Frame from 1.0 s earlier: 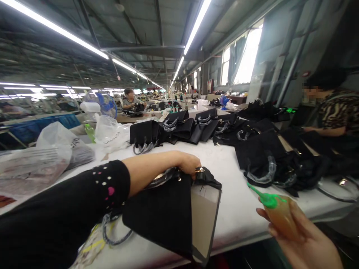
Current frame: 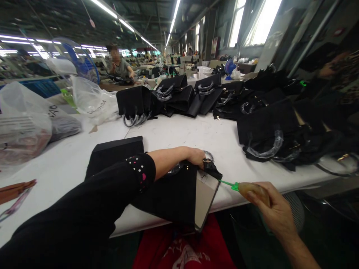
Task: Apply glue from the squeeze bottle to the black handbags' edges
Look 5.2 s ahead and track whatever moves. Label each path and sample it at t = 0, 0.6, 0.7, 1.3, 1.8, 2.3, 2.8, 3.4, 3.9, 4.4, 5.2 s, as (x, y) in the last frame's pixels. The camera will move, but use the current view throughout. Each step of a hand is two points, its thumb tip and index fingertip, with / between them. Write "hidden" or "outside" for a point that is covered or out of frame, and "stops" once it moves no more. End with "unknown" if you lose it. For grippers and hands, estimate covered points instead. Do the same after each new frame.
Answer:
glue squeeze bottle with green nozzle: (252, 193) (253, 195) (252, 200) (250, 206) (246, 222) (250, 217) (246, 229) (245, 235) (243, 220) (252, 199) (251, 197)
black handbag with wrapped handles: (175, 194) (176, 195) (177, 195) (176, 195) (178, 195) (177, 196) (176, 195) (174, 195) (174, 178) (189, 178) (191, 182)
right hand: (248, 192)/(251, 189) (250, 195)/(251, 190) (248, 197)/(248, 193) (248, 207)/(247, 200) (245, 220)/(243, 210) (247, 221)/(246, 210) (246, 234)/(243, 221) (243, 241)/(241, 228) (240, 221)/(238, 210) (248, 199)/(249, 191) (249, 197)/(249, 194)

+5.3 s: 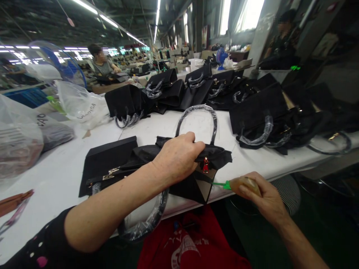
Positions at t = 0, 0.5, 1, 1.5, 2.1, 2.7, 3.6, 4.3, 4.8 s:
glue squeeze bottle with green nozzle: (245, 187) (242, 187) (243, 188) (248, 187) (245, 200) (247, 198) (245, 212) (247, 213) (250, 215)
black handbag with wrapped handles: (182, 177) (182, 177) (182, 177) (183, 177) (183, 178) (183, 179) (183, 190) (184, 196) (183, 195)
left hand: (195, 156)/(198, 152) (192, 161)/(198, 156) (192, 159)/(198, 155) (191, 159)/(198, 154) (192, 163)/(198, 157) (191, 167)/(197, 160) (178, 182)/(192, 174) (171, 188)/(186, 185) (171, 191)/(184, 191)
right hand: (240, 185)/(240, 183) (239, 185)/(239, 182) (240, 188)/(239, 183) (242, 187)/(242, 181) (241, 197)/(239, 191) (243, 198)/(243, 192) (240, 209)/(239, 203) (242, 210)/(241, 208) (244, 212)/(243, 207)

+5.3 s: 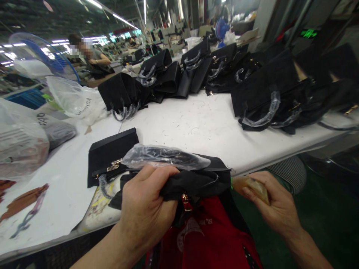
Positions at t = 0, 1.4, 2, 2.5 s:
glue squeeze bottle with green nozzle: (250, 189) (251, 194) (252, 196) (254, 205)
left hand: (169, 181)/(180, 179) (169, 184)/(178, 181) (171, 186)/(176, 192) (170, 185)/(178, 180)
right hand: (244, 188)/(243, 182) (246, 189)/(245, 187) (243, 190)/(242, 187) (248, 199)/(246, 194)

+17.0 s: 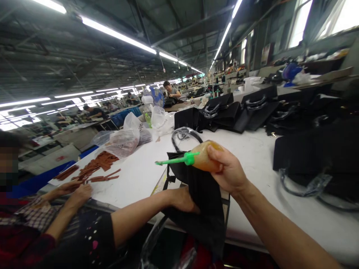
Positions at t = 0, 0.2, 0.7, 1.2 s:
glue squeeze bottle with green nozzle: (206, 156) (205, 164) (202, 169) (223, 168)
black handbag with wrapped handles: (199, 202) (204, 213) (201, 209) (191, 182)
left hand: (204, 216)/(214, 208) (204, 220)/(208, 224) (215, 230)/(211, 199) (186, 188)/(187, 176)
right hand: (208, 146)/(203, 147) (205, 156)/(203, 156) (201, 162)/(199, 161) (224, 159)/(216, 161)

